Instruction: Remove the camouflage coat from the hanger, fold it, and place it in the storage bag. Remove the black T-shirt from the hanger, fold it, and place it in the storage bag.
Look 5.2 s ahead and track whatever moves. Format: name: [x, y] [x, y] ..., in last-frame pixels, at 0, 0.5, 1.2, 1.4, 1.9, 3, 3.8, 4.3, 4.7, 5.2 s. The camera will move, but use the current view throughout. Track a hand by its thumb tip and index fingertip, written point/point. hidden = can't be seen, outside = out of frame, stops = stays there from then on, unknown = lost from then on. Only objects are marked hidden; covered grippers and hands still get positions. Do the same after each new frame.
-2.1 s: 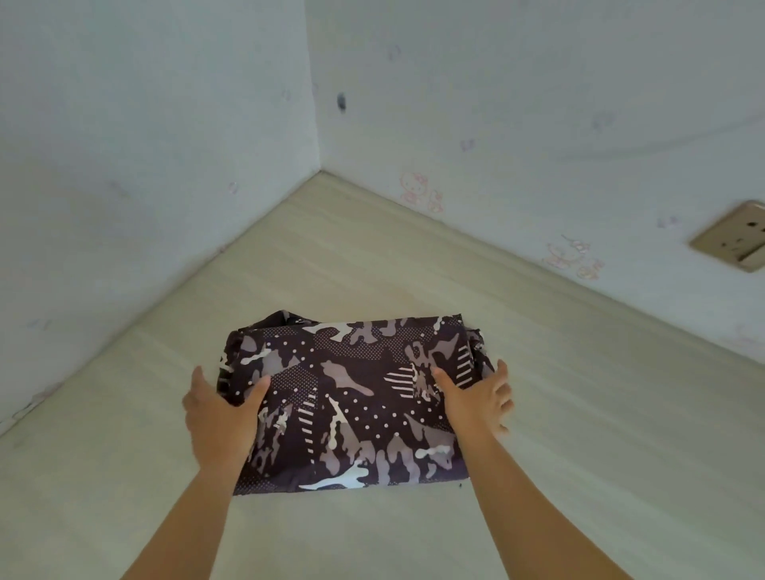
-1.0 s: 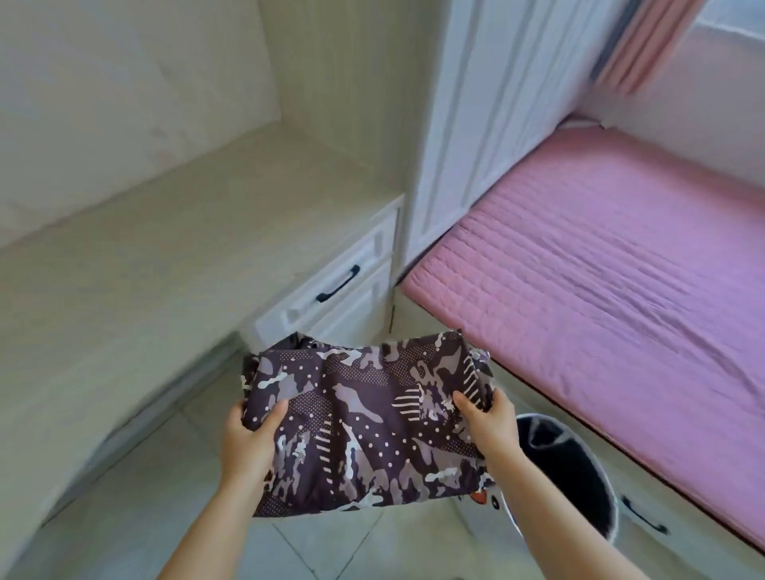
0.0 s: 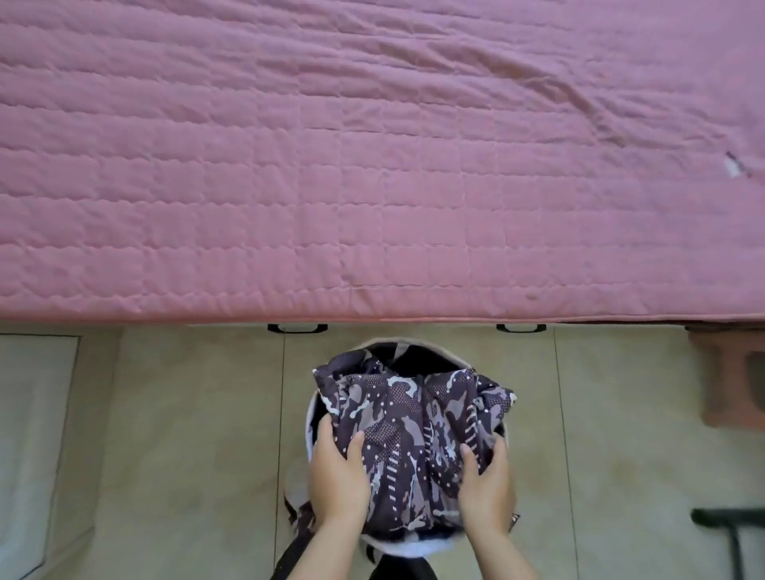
folded camouflage coat: [412, 448] [390, 412] [386, 410] [383, 411] [391, 410] hidden hidden hidden hidden hidden
left hand: [353, 425]/[325, 408] [337, 403]/[321, 386] [341, 411]/[348, 377] [341, 424]/[350, 404] [356, 415]/[357, 407] unknown
right hand: [469, 444]/[486, 433] [444, 417]/[448, 403] [421, 429]/[417, 379] [417, 425]/[417, 378] [427, 423]/[422, 415] unknown

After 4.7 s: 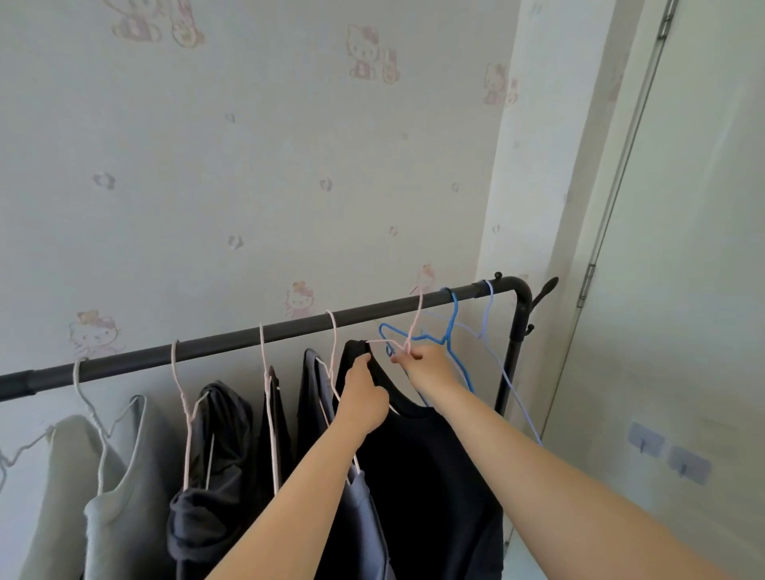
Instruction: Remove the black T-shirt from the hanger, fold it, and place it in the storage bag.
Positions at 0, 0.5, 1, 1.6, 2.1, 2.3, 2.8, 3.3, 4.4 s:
black T-shirt: [430, 502] [492, 521] [551, 566] [484, 536] [424, 565] [390, 568] [372, 570] outside hidden
pink wire hanger: [406, 362] [499, 365] [636, 431] [631, 433] [502, 415] [461, 394] [423, 388] [441, 400] hidden
left hand: [373, 391]/[365, 352] [399, 358]/[382, 336] [465, 407]/[473, 424] [426, 395]/[428, 415] [426, 435]/[428, 453] [418, 441]/[417, 458] [391, 454]/[395, 472] [547, 510]/[535, 525] unknown
right hand: [394, 354]/[389, 364] [476, 339]/[464, 351] [611, 388]/[600, 406] [651, 419]/[624, 433] [476, 361]/[465, 380] [428, 341]/[428, 357] [407, 352]/[405, 365] [556, 519]/[540, 525] unknown

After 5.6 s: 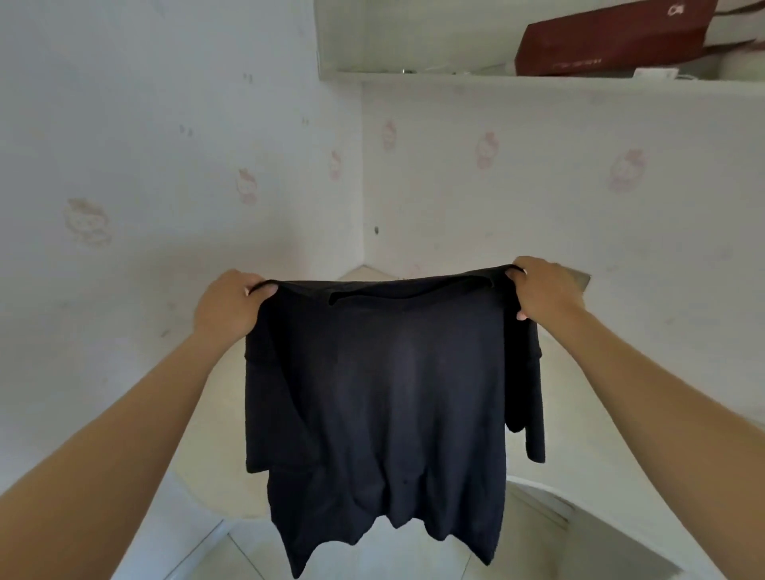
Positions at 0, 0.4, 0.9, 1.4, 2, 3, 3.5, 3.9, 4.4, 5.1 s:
black T-shirt: [388, 407] [381, 359] [374, 339] [373, 358] [373, 358] [368, 356] [373, 356] [368, 354] [389, 388] [390, 397]
left hand: [271, 281]/[271, 301] [297, 231]/[303, 237] [316, 244]/[319, 246] [354, 312]/[353, 302] [325, 405]/[318, 385] [280, 422]/[280, 411] [280, 424]/[286, 417] [266, 420]/[277, 413] [290, 480]/[290, 482] [311, 378]/[292, 373]
right hand: [511, 276]/[512, 277] [468, 231]/[468, 237] [429, 236]/[424, 238] [400, 294]/[397, 297] [423, 388]/[427, 372] [469, 399]/[469, 386] [481, 389]/[474, 385] [504, 380]/[490, 375] [546, 439]/[526, 433] [387, 371]/[378, 373]

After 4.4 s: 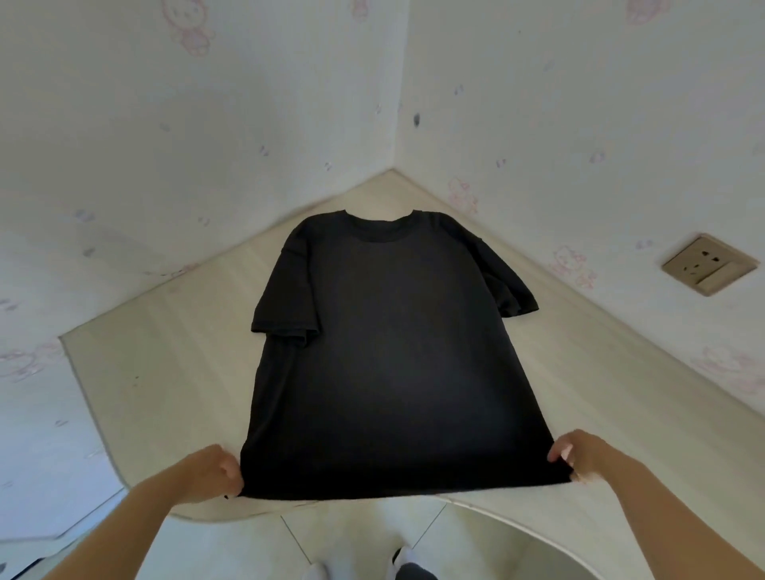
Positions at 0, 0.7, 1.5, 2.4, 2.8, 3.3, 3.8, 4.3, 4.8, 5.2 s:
black T-shirt: [394, 347] [392, 349] [396, 340] [409, 339] [398, 333] [405, 332] [400, 342] [407, 339] [407, 355] [411, 357]
left hand: [230, 488]/[226, 498] [282, 344]/[262, 330] [210, 260]/[210, 263] [299, 237]/[316, 230] [314, 212]/[315, 213] [337, 220]/[334, 210] [346, 308]/[339, 295] [306, 397]/[297, 390] [318, 429]/[330, 425] [306, 465]/[320, 440]
right hand: [591, 499]/[562, 477] [387, 353]/[375, 352] [218, 302]/[250, 267] [365, 273]/[371, 273] [380, 274]/[380, 268] [399, 270]/[429, 269] [421, 274]/[422, 291] [344, 376]/[333, 366] [367, 429]/[352, 438] [389, 451]/[393, 450]

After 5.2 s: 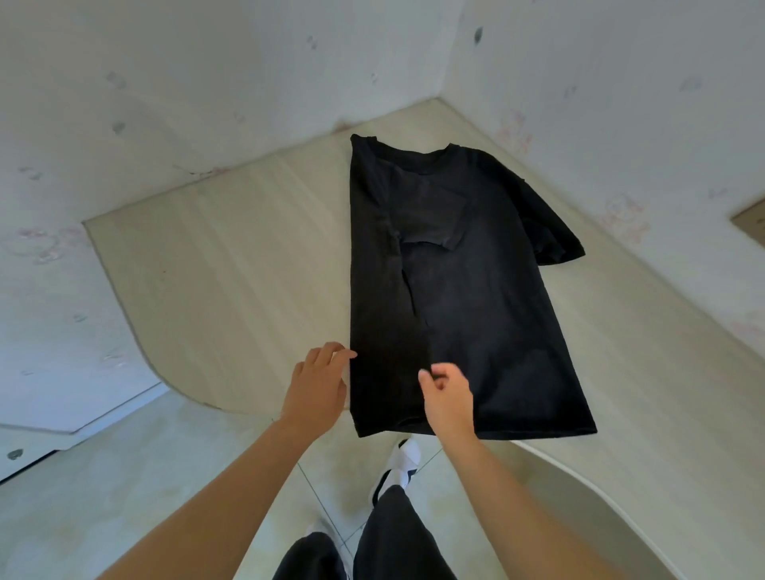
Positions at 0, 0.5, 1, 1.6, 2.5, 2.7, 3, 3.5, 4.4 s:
black T-shirt: [454, 281] [451, 281] [451, 275] [449, 258] [452, 272] [449, 276] [455, 260] [461, 252] [436, 236]
left hand: [337, 374]/[352, 352] [371, 344]/[365, 346] [383, 271]/[380, 249] [405, 253]/[377, 222] [489, 210]/[484, 189] [510, 226]/[501, 198] [523, 230]/[513, 200] [534, 202]/[531, 193] [397, 190]/[400, 185]
right hand: [424, 370]/[428, 369] [423, 355]/[417, 341] [444, 228]/[445, 240] [458, 208]/[470, 204] [556, 223]/[574, 211] [569, 236]/[575, 241] [597, 189]/[605, 211] [596, 216]/[602, 214] [489, 174]/[467, 157]

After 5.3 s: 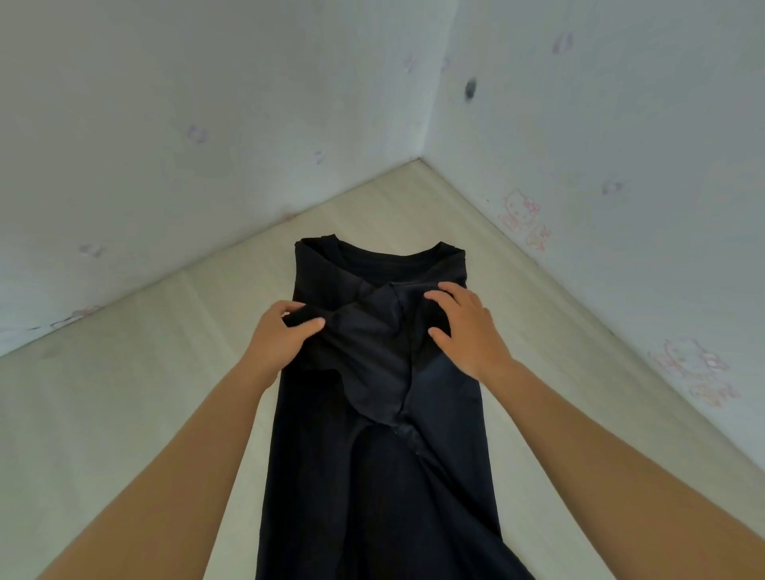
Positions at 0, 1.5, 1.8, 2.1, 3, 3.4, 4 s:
black T-shirt: [377, 431] [375, 444] [380, 449] [390, 483] outside [388, 557] outside
left hand: [328, 321]/[309, 310] [331, 350]/[302, 304] [372, 383]/[361, 334] [413, 469]/[408, 418] outside outside outside
right hand: [433, 325]/[429, 290] [402, 329]/[401, 303] [444, 427]/[456, 419] [474, 540]/[488, 533] outside outside outside

